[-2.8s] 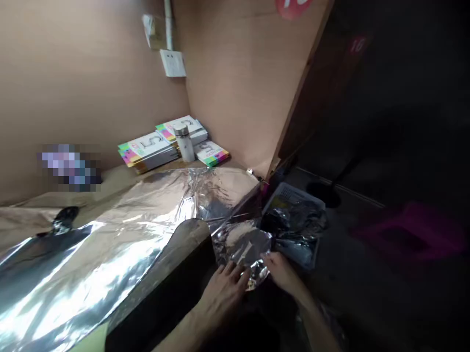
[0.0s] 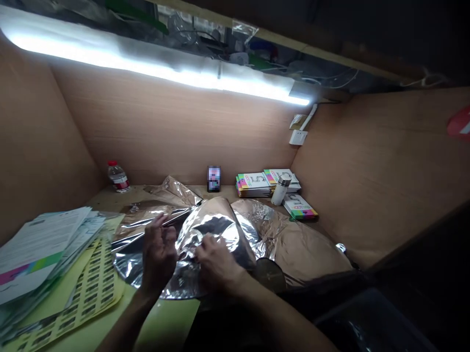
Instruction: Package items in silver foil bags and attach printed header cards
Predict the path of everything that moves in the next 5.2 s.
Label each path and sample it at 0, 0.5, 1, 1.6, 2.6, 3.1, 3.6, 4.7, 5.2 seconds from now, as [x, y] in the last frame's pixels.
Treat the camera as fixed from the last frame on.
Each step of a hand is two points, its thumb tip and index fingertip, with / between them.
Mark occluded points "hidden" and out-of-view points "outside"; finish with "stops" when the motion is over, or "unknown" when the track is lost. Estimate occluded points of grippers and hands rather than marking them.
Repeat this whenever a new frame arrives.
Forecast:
silver foil balloon: [206, 240] [194, 249] [185, 232] [245, 256] [239, 258] [241, 261] [223, 265] [229, 274] [221, 282]
left hand: [178, 230]/[176, 218] [192, 278]/[189, 254] [145, 227]/[146, 221] [255, 299]/[256, 281] unknown
right hand: [203, 261]/[199, 253] [229, 237]/[234, 240] [185, 151]/[184, 144] [285, 249]/[282, 249] [283, 246]/[276, 238] [286, 249]/[283, 255] [260, 243]/[266, 227] [221, 335]/[208, 329] [219, 347]/[204, 331]

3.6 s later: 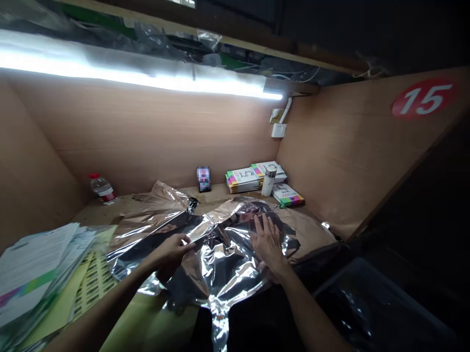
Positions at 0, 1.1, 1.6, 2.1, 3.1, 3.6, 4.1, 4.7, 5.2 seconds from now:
silver foil balloon: [220, 256] [226, 261] [220, 270] [215, 272] [230, 261] [235, 253] [241, 237] [236, 251] [235, 241]
left hand: [196, 245]/[189, 245] [211, 233]/[203, 236] [192, 251]/[189, 245] [189, 264]/[197, 244] [197, 238]/[203, 249] [207, 252]/[209, 253] [229, 247]/[231, 231] [221, 280]/[238, 268] [223, 241]/[219, 249]
right hand: [253, 231]/[257, 215] [224, 313]/[212, 310] [223, 324]/[208, 313] [218, 320]/[212, 300] unknown

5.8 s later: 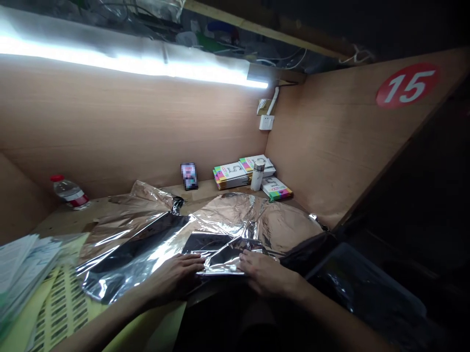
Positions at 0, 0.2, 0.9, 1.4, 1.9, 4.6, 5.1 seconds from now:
silver foil balloon: [219, 255] [223, 246] [243, 234] [218, 280] [200, 298] [205, 329] [198, 321]
white printed card sleeve with rainbow stripe: [9, 262] [9, 262] [9, 262] [9, 262] [9, 262] [64, 320] [42, 335]
left hand: [198, 275]/[207, 270] [207, 241]/[200, 253] [230, 246]/[227, 244] [215, 270]/[218, 255] [198, 288]/[199, 272] [15, 329]/[122, 259] outside/[125, 271]

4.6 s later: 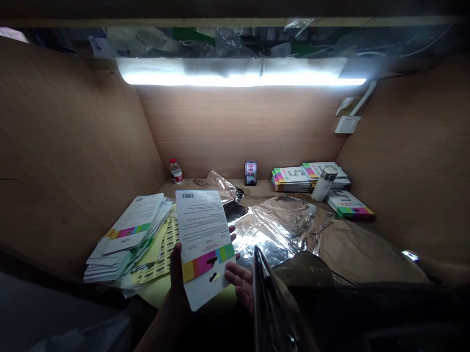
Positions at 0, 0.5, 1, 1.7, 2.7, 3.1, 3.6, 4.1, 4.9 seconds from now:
silver foil balloon: [273, 305] [266, 296] [249, 292] [226, 286] hidden hidden hidden hidden hidden
white printed card sleeve with rainbow stripe: [205, 244] [205, 246] [201, 250] [209, 237] [247, 235] [251, 241] [250, 245] [257, 252] [255, 246]
left hand: [177, 239]/[217, 222] [183, 258]/[220, 231] [183, 256]/[212, 236] [197, 246]/[225, 227] [236, 227]/[244, 221] [271, 234]/[266, 222] [269, 237]/[267, 223] [250, 304]/[250, 274] [251, 258]/[246, 267]

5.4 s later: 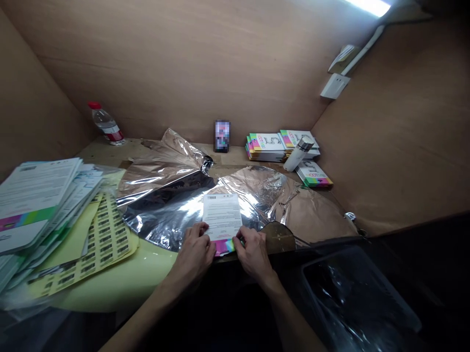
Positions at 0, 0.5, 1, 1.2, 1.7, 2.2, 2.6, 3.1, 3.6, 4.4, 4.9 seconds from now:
white printed card sleeve with rainbow stripe: [222, 224] [222, 225] [230, 242] [230, 243] [233, 241] [234, 236] [235, 236] [234, 235] [233, 235] [237, 233] [236, 231]
left hand: [214, 240]/[211, 251] [215, 242]/[210, 250] [215, 288]/[232, 267] [215, 287]/[233, 263] [224, 282]/[233, 256] [227, 253]/[227, 259] [225, 254]/[227, 257] [224, 251]/[230, 249] [225, 250]/[230, 248] [215, 250]/[230, 243] [219, 254]/[232, 245]
right hand: [237, 237]/[236, 241] [237, 235]/[237, 240] [238, 271]/[234, 261] [239, 273]/[234, 259] [232, 288]/[234, 254] [243, 255]/[243, 253] [244, 257]/[242, 256] [243, 252]/[242, 253] [241, 250]/[239, 253] [254, 268]/[240, 261] [253, 266]/[240, 256]

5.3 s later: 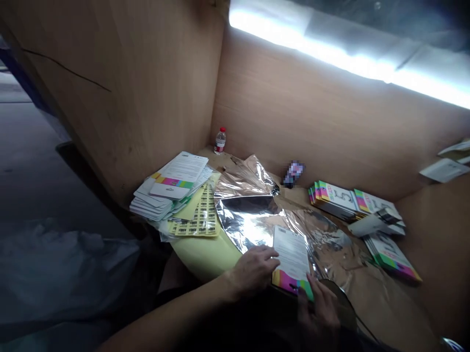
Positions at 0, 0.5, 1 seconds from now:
left hand: [271, 270]/[277, 269] [201, 258]/[212, 247] [200, 258]/[210, 248]
right hand: [299, 289]/[303, 274] [231, 246]/[217, 240] [220, 238]/[219, 241]

